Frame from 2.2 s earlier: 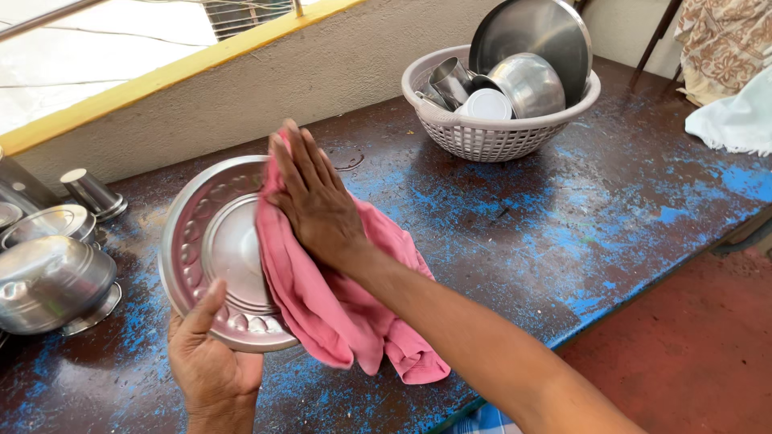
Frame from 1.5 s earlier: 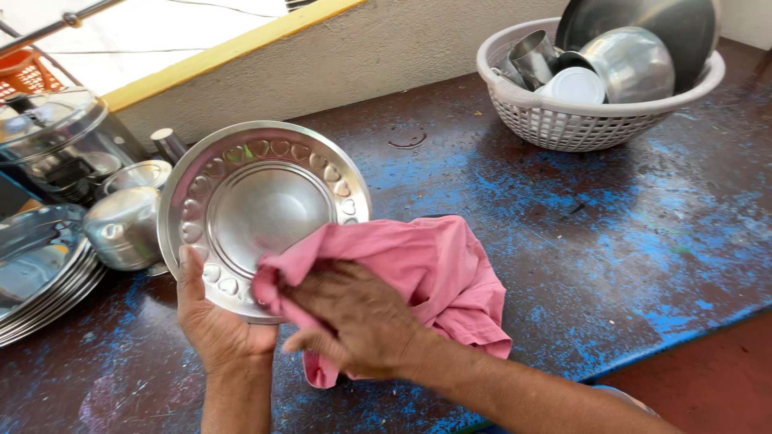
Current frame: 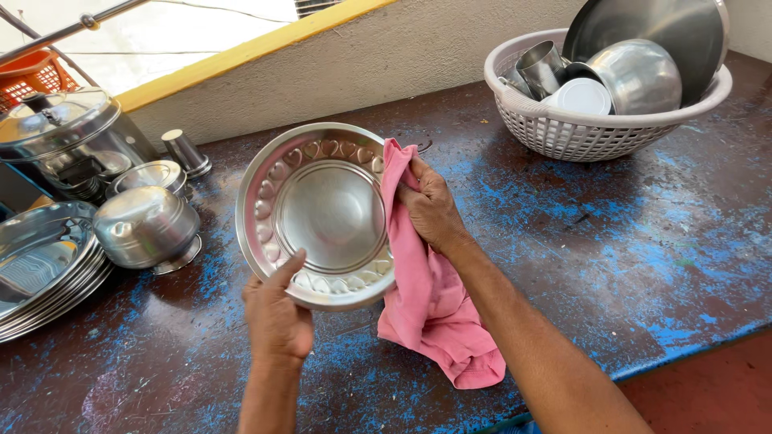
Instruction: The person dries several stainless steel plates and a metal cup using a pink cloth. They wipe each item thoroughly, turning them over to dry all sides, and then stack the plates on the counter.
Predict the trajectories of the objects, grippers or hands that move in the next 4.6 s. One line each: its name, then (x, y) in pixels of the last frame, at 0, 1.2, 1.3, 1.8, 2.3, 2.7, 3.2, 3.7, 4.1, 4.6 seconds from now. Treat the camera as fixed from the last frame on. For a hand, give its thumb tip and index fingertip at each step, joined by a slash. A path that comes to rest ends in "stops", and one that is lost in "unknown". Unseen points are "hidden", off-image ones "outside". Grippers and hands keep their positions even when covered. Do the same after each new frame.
heart-embossed steel plate: (326, 217) (324, 233) (325, 226) (324, 233) (312, 226) (306, 236) (296, 229) (299, 237) (303, 242) (336, 258)
pink cloth: (428, 283) (424, 288) (425, 287) (432, 297) (428, 289) (416, 289) (419, 296) (419, 305) (418, 296) (415, 284)
left hand: (298, 254)/(287, 239) (272, 235)/(285, 223) (282, 248)/(271, 232) (291, 258)/(273, 246) (289, 260)/(275, 243) (262, 256)/(252, 236) (273, 267)/(268, 254) (283, 269)/(268, 254) (249, 246)/(253, 229) (284, 259)/(296, 251)
right hand: (392, 179)/(385, 154) (399, 215)/(405, 186) (402, 216)/(412, 190) (398, 219)/(408, 195) (379, 245)/(403, 219) (385, 237)/(399, 214) (369, 254)/(401, 224) (369, 256)/(394, 232) (372, 248)/(403, 224) (317, 274)/(316, 243)

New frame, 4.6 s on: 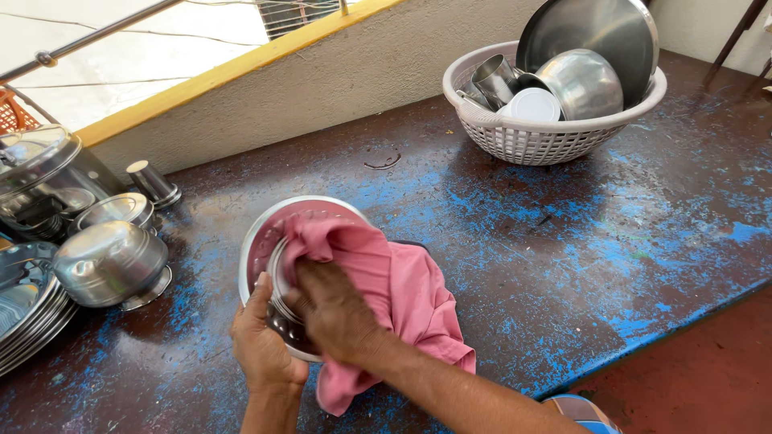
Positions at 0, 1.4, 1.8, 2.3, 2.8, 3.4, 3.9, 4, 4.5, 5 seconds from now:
heart-embossed steel plate: (310, 277) outside outside outside outside stops
pink cloth: (386, 295) (323, 337) (304, 338) (271, 355) (287, 338) (360, 275) (454, 168) (459, 143) (494, 104) (453, 119)
large flat steel plate with raised rim: (587, 54) (587, 54) (587, 54) (587, 54) (587, 54) (587, 54) (587, 54) (587, 54) (579, 24) outside
left hand: (254, 283)/(267, 274) outside outside outside (219, 296)/(226, 272) (331, 206)/(329, 192) (433, 85)/(421, 70) (436, 63)/(425, 47) (472, 28)/(467, 14) (402, 52)/(392, 37)
right hand: (288, 295)/(285, 264) (137, 411)/(126, 380) outside/(119, 426) (54, 417)/(62, 396) (191, 236)/(202, 231) (358, 215)/(362, 181) (536, 86)/(557, 43) (565, 65)/(600, 15) outside outside

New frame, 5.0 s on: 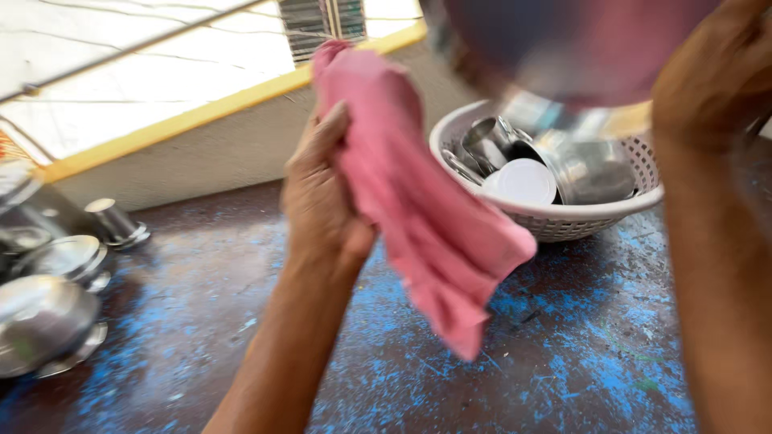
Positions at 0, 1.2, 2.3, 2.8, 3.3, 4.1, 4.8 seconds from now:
pink cloth: (410, 193) outside (332, 342) (252, 391) (352, 366) (318, 362) (279, 386)
large flat steel plate with raised rim: (573, 30) (306, 352) (312, 359) (292, 371) (265, 362) (235, 334) (226, 313)
left hand: (342, 110)/(344, 83) outside (202, 390)/(206, 349) (178, 369)/(194, 358) (177, 397)/(183, 367) (138, 388)/(138, 320) (143, 382)/(151, 288)
right hand: outside (386, 321)/(390, 295) (273, 371)/(283, 308) (222, 422)/(190, 388) (314, 383)/(328, 345) (293, 334)/(318, 304) (281, 354)/(300, 299)

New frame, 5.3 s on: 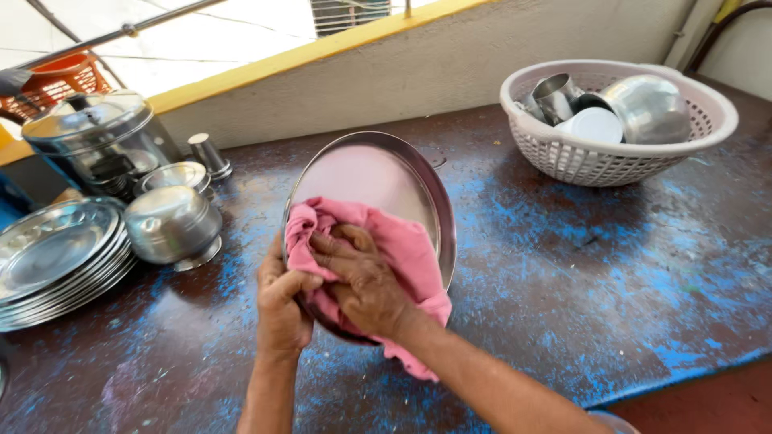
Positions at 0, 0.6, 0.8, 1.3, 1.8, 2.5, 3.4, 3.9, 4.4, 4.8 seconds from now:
pink cloth: (376, 271) (350, 223) (402, 269) (287, 306) (392, 369) (383, 315) (372, 279) (394, 284) (357, 309) (353, 345)
large flat steel plate with raised rim: (370, 236) (330, 242) (324, 247) (337, 234) (334, 237) (340, 243) (338, 239) (340, 237) (330, 235) (339, 227)
left hand: (306, 278)/(301, 220) (283, 236)/(266, 231) (274, 230)/(263, 227) (234, 245)/(248, 232) (246, 233)/(240, 220) (276, 236)/(255, 214) (274, 234)/(251, 202) (296, 239)/(271, 204) (263, 246)/(235, 221) (271, 245)/(252, 219)
right hand: (327, 279)/(306, 249) (319, 245)/(306, 198) (364, 256)/(374, 212) (277, 262)/(277, 227) (347, 326)/(333, 297) (387, 268)/(373, 236) (336, 239)/(325, 198) (390, 208)/(401, 178) (299, 341)/(292, 324) (342, 341)/(320, 333)

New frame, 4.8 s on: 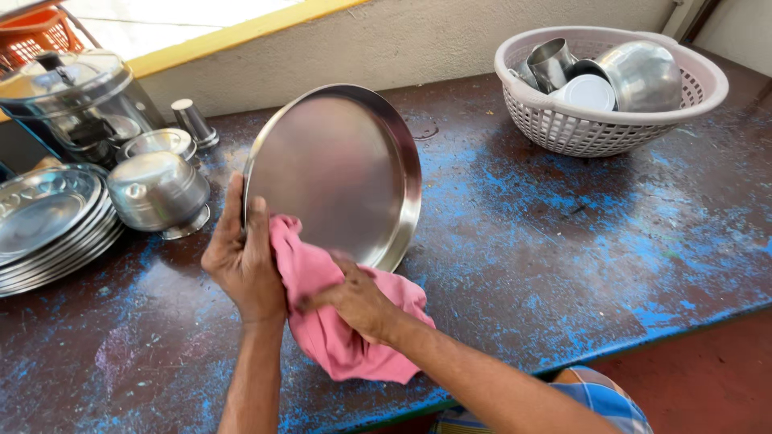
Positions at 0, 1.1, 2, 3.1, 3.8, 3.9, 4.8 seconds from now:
pink cloth: (344, 311) (342, 321) (336, 320) (370, 326) (378, 313) (377, 314) (317, 328)
large flat steel plate with raised rim: (332, 190) (331, 190) (316, 175) (306, 183) (310, 177) (302, 177) (301, 203)
left hand: (261, 207)/(241, 179) (259, 211)/(241, 182) (260, 186)/(237, 163) (236, 164)/(236, 166) (276, 239)/(252, 212) (283, 240)/(261, 214) (222, 217)/(230, 205)
right hand: (333, 307)/(311, 299) (306, 274)/(295, 268) (302, 288)/(284, 269) (333, 273)/(308, 270) (351, 262)/(331, 248) (341, 274)/(327, 256) (311, 291)/(307, 288)

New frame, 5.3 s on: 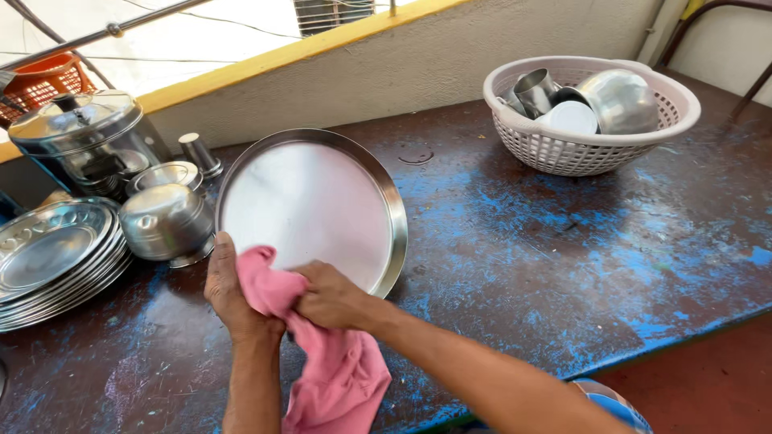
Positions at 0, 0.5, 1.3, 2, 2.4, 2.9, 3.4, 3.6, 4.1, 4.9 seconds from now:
pink cloth: (323, 344) (326, 349) (400, 304) (321, 325) (423, 288) (421, 321) (370, 322) (311, 316) (374, 358) (355, 358)
large flat steel plate with raised rim: (311, 222) (303, 232) (307, 230) (309, 232) (303, 238) (309, 236) (310, 231) (317, 231) (296, 239) (293, 240)
left hand: (233, 244)/(239, 236) (224, 235)/(219, 220) (228, 235)/(221, 226) (222, 246)/(221, 234) (222, 242)/(225, 235) (225, 236)/(220, 228) (234, 234)/(225, 218) (243, 245)/(272, 224) (238, 243)/(235, 228) (220, 246)/(223, 234)
right hand: (298, 302)/(276, 292) (293, 306)/(277, 307) (352, 309)/(346, 307) (268, 283)/(253, 274) (376, 297)/(357, 295) (380, 301)/(363, 300) (296, 319)/(291, 301) (266, 263)/(272, 260) (339, 318)/(327, 319) (303, 314)/(278, 296)

